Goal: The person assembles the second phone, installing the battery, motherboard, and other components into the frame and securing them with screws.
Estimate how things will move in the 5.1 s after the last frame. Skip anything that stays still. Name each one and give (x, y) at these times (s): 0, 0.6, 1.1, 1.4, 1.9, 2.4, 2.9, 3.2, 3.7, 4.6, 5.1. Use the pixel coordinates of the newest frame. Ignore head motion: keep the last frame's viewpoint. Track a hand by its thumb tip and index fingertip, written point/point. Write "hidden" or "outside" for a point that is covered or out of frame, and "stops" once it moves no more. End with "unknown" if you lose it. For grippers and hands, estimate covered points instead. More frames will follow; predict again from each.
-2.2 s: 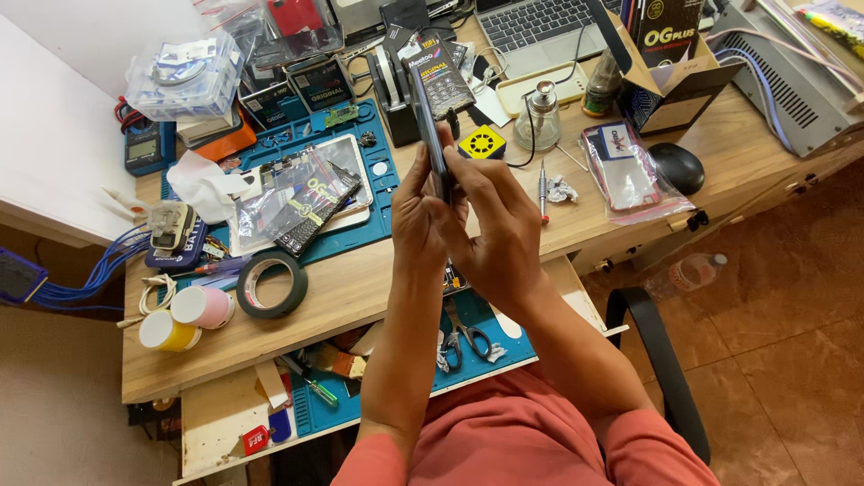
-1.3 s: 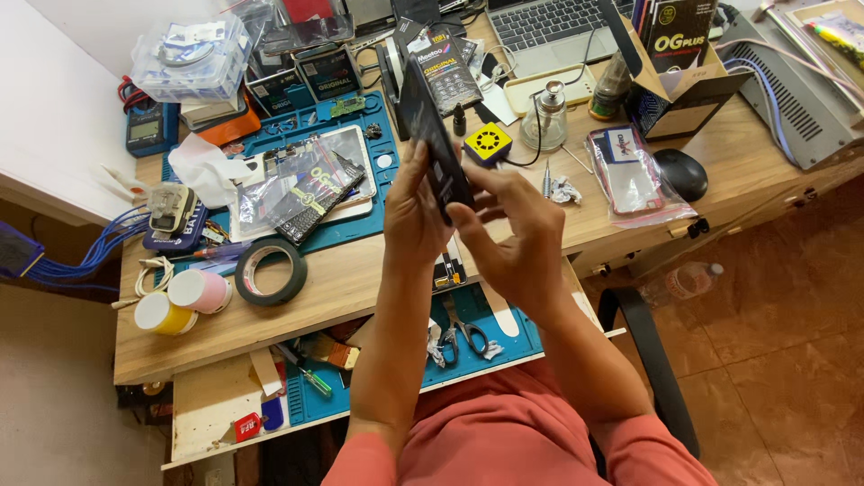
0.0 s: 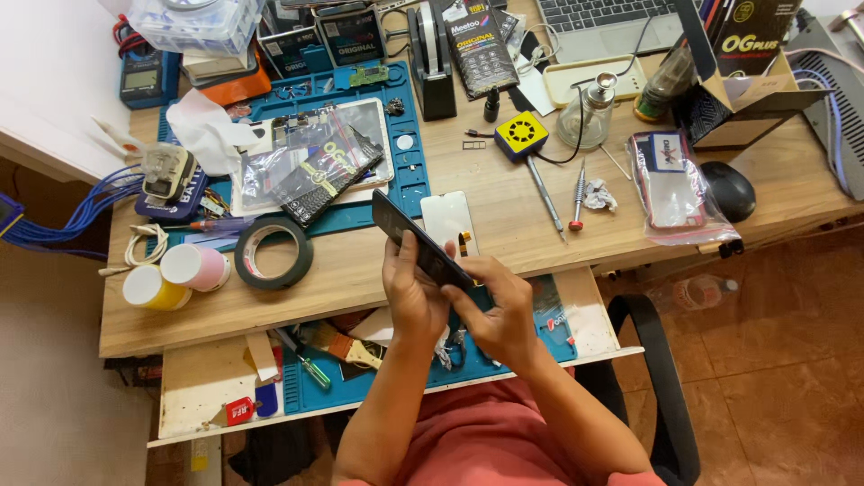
phone body with black OG Plus screen: (421, 242) (412, 251) (416, 253) (414, 253) (421, 257) (432, 259) (440, 269) (442, 274) (447, 277) (466, 277) (461, 292)
left hand: (406, 233)/(407, 228) (421, 244)/(394, 225) (427, 248)/(400, 227) (428, 248)/(402, 230) (432, 249)/(410, 232) (451, 257)/(422, 226) (459, 265)/(429, 227) (480, 275)/(434, 232) (480, 296)/(437, 235) (467, 311)/(462, 247) (434, 321)/(457, 263)
right hand: (447, 283)/(451, 266) (466, 286)/(455, 281) (470, 288)/(457, 288) (469, 284)/(456, 278) (468, 284)/(461, 286) (467, 267)/(462, 278) (466, 249)/(455, 234) (470, 236)/(457, 217) (485, 242)/(473, 240) (485, 247)/(477, 251) (486, 268)/(479, 269)

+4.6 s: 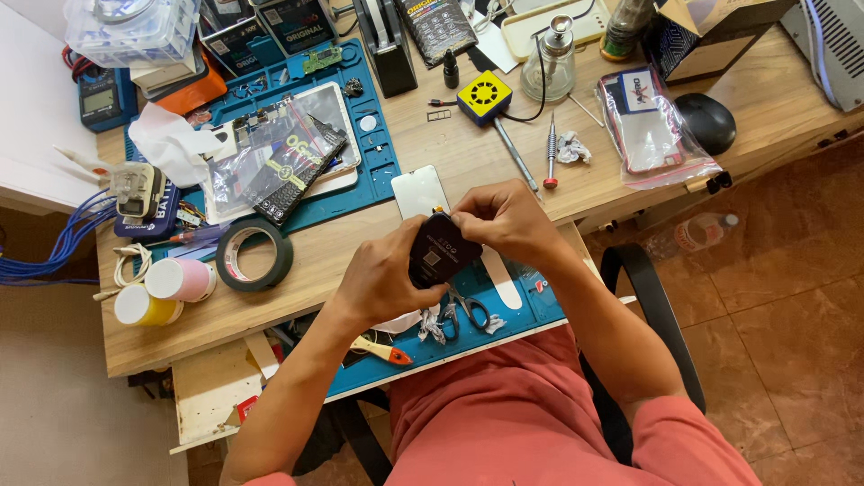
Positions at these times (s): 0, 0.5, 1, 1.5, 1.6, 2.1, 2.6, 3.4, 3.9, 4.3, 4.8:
phone body with black OG Plus screen: (439, 252) (438, 268) (419, 275) (386, 213) (390, 218) (416, 242) (418, 250) (426, 255) (430, 263) (429, 265) (438, 272)
left hand: (445, 286)/(432, 222) (418, 300)/(433, 239) (391, 307)/(399, 239) (397, 198)/(356, 176) (402, 205)/(364, 182) (428, 232)/(403, 203) (458, 262)/(399, 211) (443, 284)/(420, 219) (431, 293)/(428, 227) (417, 292)/(420, 246) (420, 297)/(427, 256)
right hand: (453, 219)/(446, 224) (458, 240)/(450, 242) (462, 259)/(441, 254) (436, 243)/(423, 234) (436, 243)/(429, 240) (436, 206)/(435, 208) (446, 207)/(433, 199) (439, 224)/(423, 221) (442, 228)/(432, 231) (445, 236)/(440, 240) (441, 243)/(444, 250)

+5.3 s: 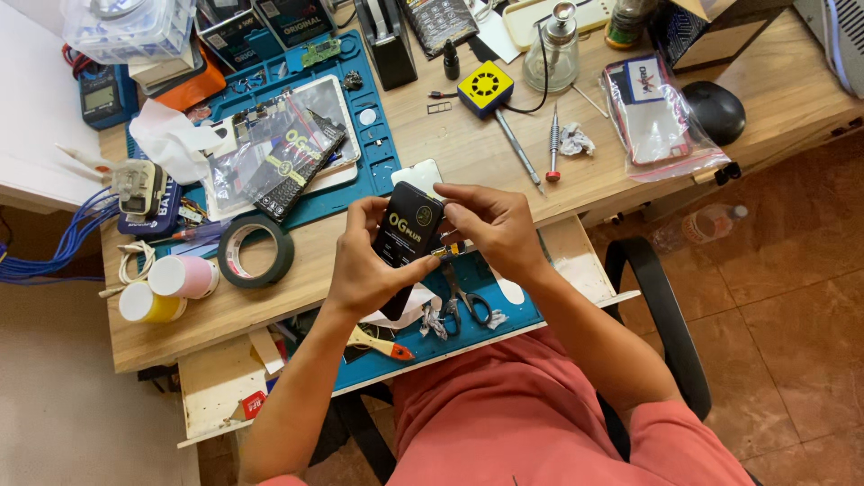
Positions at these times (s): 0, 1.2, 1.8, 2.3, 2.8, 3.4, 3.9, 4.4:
phone body with black OG Plus screen: (404, 246) (407, 241) (407, 240) (398, 239) (374, 234) (348, 248) (371, 266) (393, 273)
black phone back cover: hidden hidden hidden (421, 241) (419, 234) (451, 203) (453, 193) (433, 194)
left hand: (434, 259)/(387, 199) (442, 244)/(386, 203) (435, 242)/(383, 202) (412, 233)/(387, 202) (357, 225)/(386, 194) (323, 241)/(359, 208) (355, 257)/(368, 233) (368, 248)/(385, 240)
right hand: (452, 208)/(437, 186) (443, 209)/(434, 180) (436, 215)/(422, 182) (431, 213)/(431, 166) (439, 200)/(436, 159) (480, 168)/(477, 130) (461, 155)/(462, 133) (543, 138)/(550, 110)

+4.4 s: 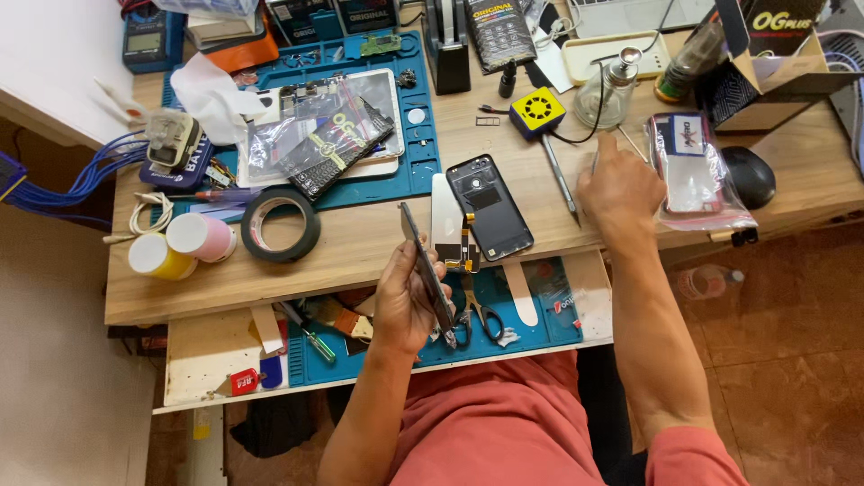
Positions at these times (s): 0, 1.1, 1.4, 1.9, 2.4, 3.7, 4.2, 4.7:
phone body with black OG Plus screen: (427, 273) (457, 296) (459, 300) (458, 300) (460, 302) (452, 285) (475, 296) (458, 258)
silver screwdriver with red cap: hidden (525, 252) (528, 261) (526, 262) (529, 263) (601, 229) (524, 265) (537, 300)
left hand: (408, 243)/(424, 239) (447, 274)/(457, 263) (450, 275)/(455, 262) (451, 277)/(451, 262) (452, 281)/(453, 266) (449, 284)/(433, 254) (452, 316)/(459, 239) (451, 271)/(438, 222)
right hand: (590, 171)/(601, 147) (494, 262)/(500, 246) (481, 271)/(492, 259) (485, 272)/(496, 260) (486, 273)/(497, 262) (559, 243)/(565, 237) (490, 310)/(481, 277) (479, 280)/(486, 263)

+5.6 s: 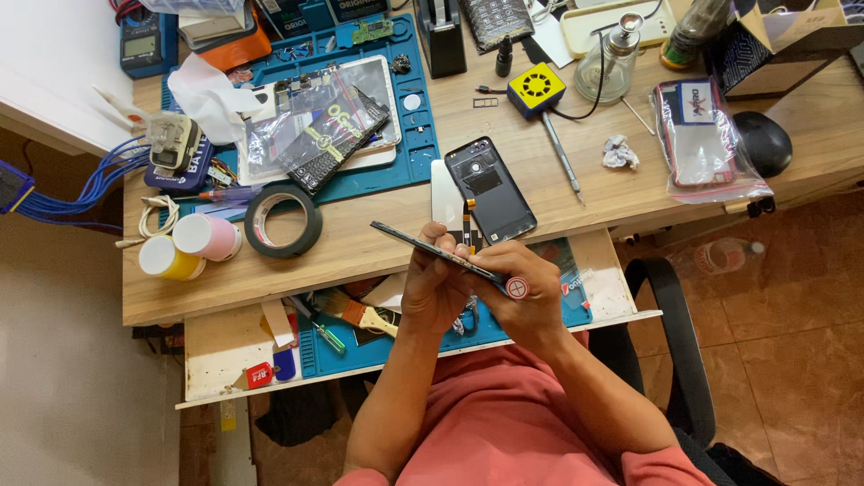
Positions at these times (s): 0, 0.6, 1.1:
phone body with black OG Plus screen: (443, 255) (409, 286) (366, 266)
silver screwdriver with red cap: (513, 286) (495, 217) (634, 164)
left hand: (442, 264)/(439, 226) (396, 310)/(394, 292) (365, 289)/(349, 280)
right hand: (462, 275)/(468, 263) (477, 244)/(475, 229) (632, 178)/(630, 158)

